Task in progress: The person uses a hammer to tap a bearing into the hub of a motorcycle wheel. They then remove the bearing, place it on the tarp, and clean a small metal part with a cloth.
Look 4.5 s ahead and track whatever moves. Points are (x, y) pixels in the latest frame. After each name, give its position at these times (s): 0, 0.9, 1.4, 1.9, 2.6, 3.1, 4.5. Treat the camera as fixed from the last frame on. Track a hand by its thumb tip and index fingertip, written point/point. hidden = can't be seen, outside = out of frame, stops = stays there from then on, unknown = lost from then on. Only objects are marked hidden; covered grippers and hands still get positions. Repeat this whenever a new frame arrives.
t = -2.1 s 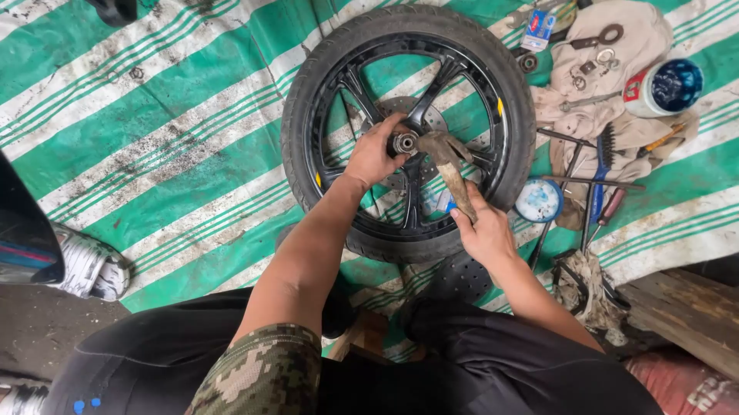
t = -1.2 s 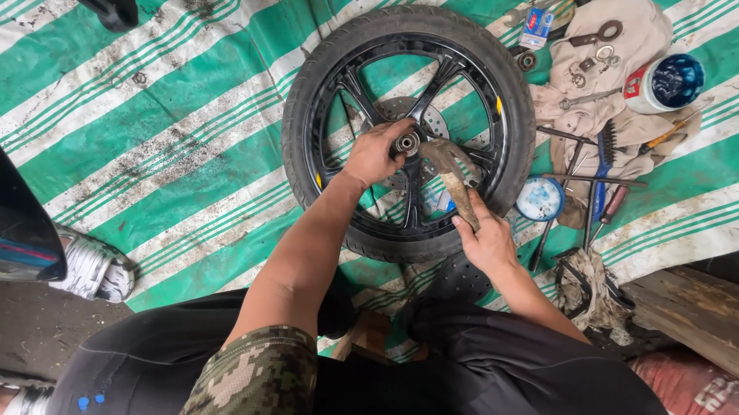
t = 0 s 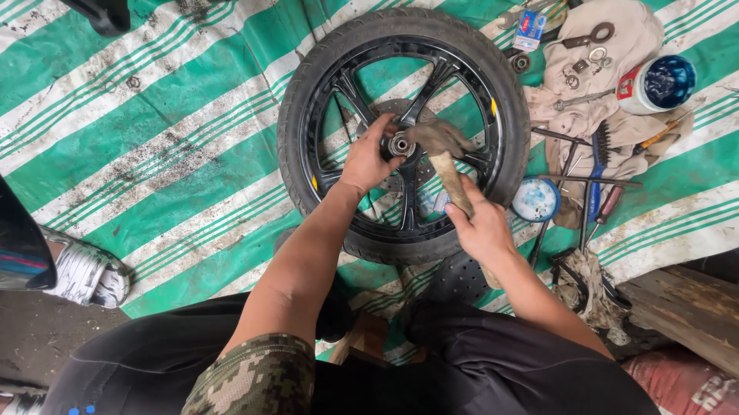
claw hammer with wooden handle: (448, 174) (464, 197) (444, 191) (477, 200) (501, 196) (487, 194) (437, 176)
worn steel ball bearing: (401, 145) (401, 146) (400, 146) (372, 124) (326, 90) (404, 145) hidden
left hand: (403, 160)/(394, 113) (385, 156)/(401, 118) (386, 160)/(400, 121) (401, 157)/(419, 128) (342, 93)/(335, 70) (401, 159)/(411, 131) (399, 161)/(395, 111)
right hand: (448, 207)/(458, 177) (458, 229)/(481, 206) (441, 221)/(456, 196) (473, 223)/(487, 201) (489, 219)/(511, 197) (477, 220)/(495, 198) (446, 208)/(452, 176)

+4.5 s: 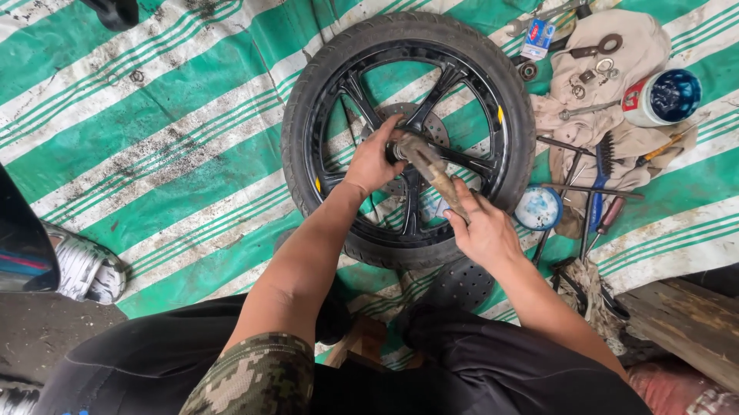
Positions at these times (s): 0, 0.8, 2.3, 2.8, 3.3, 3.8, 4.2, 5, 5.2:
claw hammer with wooden handle: (441, 181) (449, 179) (472, 186) (466, 193) (443, 198) (476, 193) (441, 193) (514, 211) (531, 217)
worn steel ball bearing: hidden (405, 149) (407, 149) (406, 149) (408, 148) (406, 149) (404, 149) (393, 133) (391, 130)
left hand: (403, 164)/(401, 114) (399, 165)/(396, 112) (403, 167)/(404, 124) (402, 163)/(405, 134) (403, 163)/(408, 137) (403, 165)/(405, 126) (395, 163)/(403, 124) (405, 164)/(411, 141) (403, 139)/(408, 117)
right hand: (450, 213)/(456, 181) (455, 214)/(466, 180) (468, 222)/(486, 190) (459, 228)/(479, 201) (448, 226)/(457, 196) (473, 225)/(491, 196) (448, 224)/(458, 195) (505, 236)/(522, 214) (524, 237)/(543, 217)

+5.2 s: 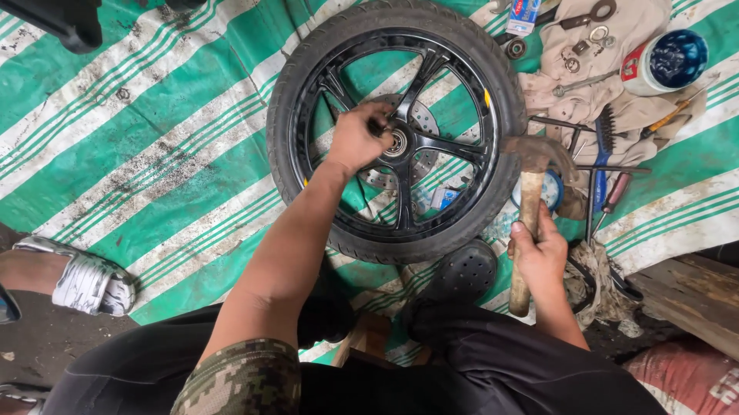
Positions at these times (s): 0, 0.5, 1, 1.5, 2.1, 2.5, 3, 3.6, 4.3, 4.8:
claw hammer with wooden handle: (530, 203) (536, 201) (522, 205) (507, 198) (483, 198) (443, 174) (446, 175) (443, 177) (431, 167) (441, 179)
worn steel ball bearing: (376, 124) (357, 122) (389, 134) (393, 143) stops
left hand: (390, 133)/(393, 110) (364, 132)/(363, 106) (397, 149)/(395, 123) (399, 160)/(395, 130) (398, 158)/(401, 126) (396, 156)/(395, 119) (397, 157)/(395, 120) (397, 154)/(394, 120) (393, 154)/(374, 114) (378, 151)/(388, 115)
right hand: (523, 224)/(543, 201) (523, 219)/(541, 196) (520, 221)/(539, 201) (501, 221)/(518, 197) (477, 224)/(492, 200) (446, 208)/(458, 177) (451, 208)/(464, 176) (435, 214)/(452, 182) (435, 198)/(444, 162) (450, 213)/(459, 179)

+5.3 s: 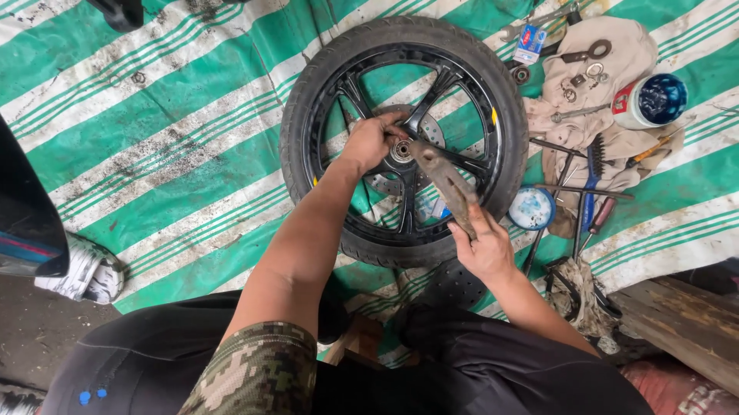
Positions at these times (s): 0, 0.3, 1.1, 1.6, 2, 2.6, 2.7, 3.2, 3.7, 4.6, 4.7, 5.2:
claw hammer with wooden handle: (456, 197) (455, 190) (496, 228) (508, 234) (458, 187) (470, 180) (444, 181) (458, 179) (443, 160) (438, 184) (429, 186) (487, 213)
left hand: (398, 140)/(412, 119) (397, 140)/(409, 117) (403, 162)/(420, 128) (398, 167)/(413, 135) (397, 161)/(403, 122) (399, 163)/(399, 129) (400, 162)/(401, 128) (401, 168)/(390, 123) (402, 162)/(386, 127) (388, 162)/(402, 121) (388, 163)/(401, 122) (395, 157)/(410, 145)
right hand: (453, 227)/(465, 198) (453, 223)/(465, 193) (490, 253)/(504, 231) (497, 257)/(515, 236) (458, 218)/(472, 189) (459, 214)/(482, 185) (444, 215)/(460, 187) (459, 211)/(472, 182) (448, 191)/(460, 157) (446, 222)/(454, 192) (441, 219)/(447, 188) (483, 238)/(497, 214)

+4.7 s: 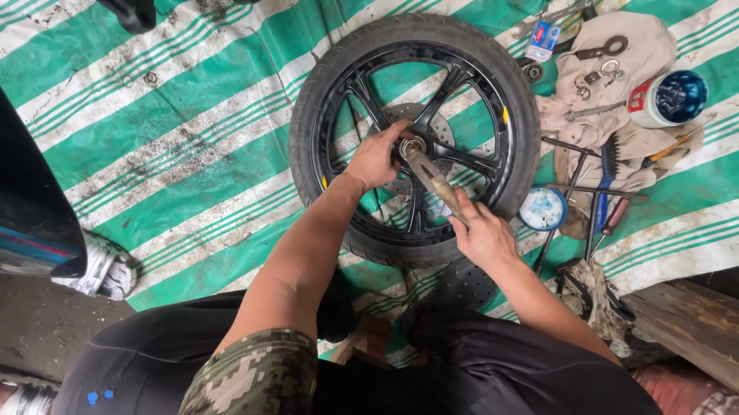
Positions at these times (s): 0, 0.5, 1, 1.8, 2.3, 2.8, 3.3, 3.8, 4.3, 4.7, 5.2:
claw hammer with wooden handle: (439, 186) (498, 213) (488, 201) (457, 175) (455, 181) (451, 184) (496, 226) (618, 279) (593, 266) (614, 264) (614, 264)
worn steel ball bearing: (411, 148) (414, 151) (411, 145) (409, 145) (413, 147) (410, 146) hidden hidden hidden (413, 147) (495, 239)
left hand: (397, 163)/(411, 121) (404, 157)/(419, 144) (402, 156)/(408, 136) (409, 156)/(414, 129) (409, 159)/(413, 130) (396, 158)/(402, 119) (415, 160)/(428, 135) (404, 165)/(423, 131) (402, 166)/(417, 128) (418, 164)/(423, 130) (464, 233)/(464, 219)
right hand: (451, 219)/(457, 188) (493, 238)/(508, 214) (480, 230)/(493, 207) (463, 210)/(472, 178) (459, 213)/(470, 184) (454, 221)/(465, 190) (491, 256)/(509, 227) (583, 290)/(617, 285) (571, 284)/(603, 279) (505, 236)/(519, 208) (481, 249)/(498, 221)

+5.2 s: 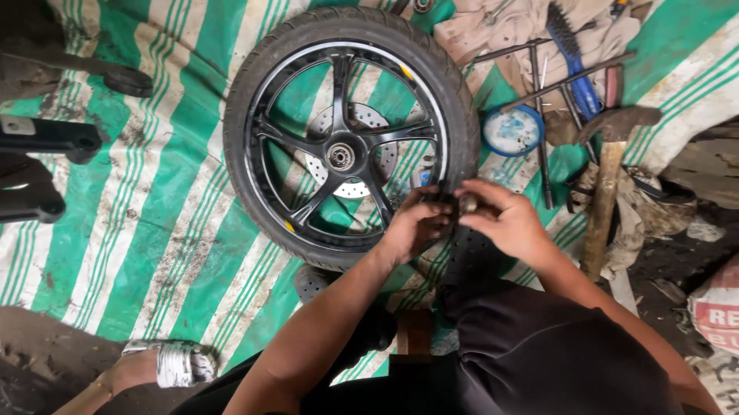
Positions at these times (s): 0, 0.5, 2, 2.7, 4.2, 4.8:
worn steel ball bearing: (468, 203) (515, 180) (501, 191) (504, 190) stops
small dark metal ring: (439, 207) (371, 201) (326, 171) (340, 161) (348, 156) (341, 156)
left hand: (439, 209)/(439, 191) (382, 198)/(384, 180) (337, 173)/(335, 159) (351, 172)/(349, 162) (349, 157)/(355, 139) (339, 147)/(339, 117)
right hand: (458, 220)/(462, 184) (520, 199)/(515, 162) (505, 207)/(498, 175) (508, 207)/(500, 175) (515, 205)/(509, 172) (511, 206)/(507, 172)

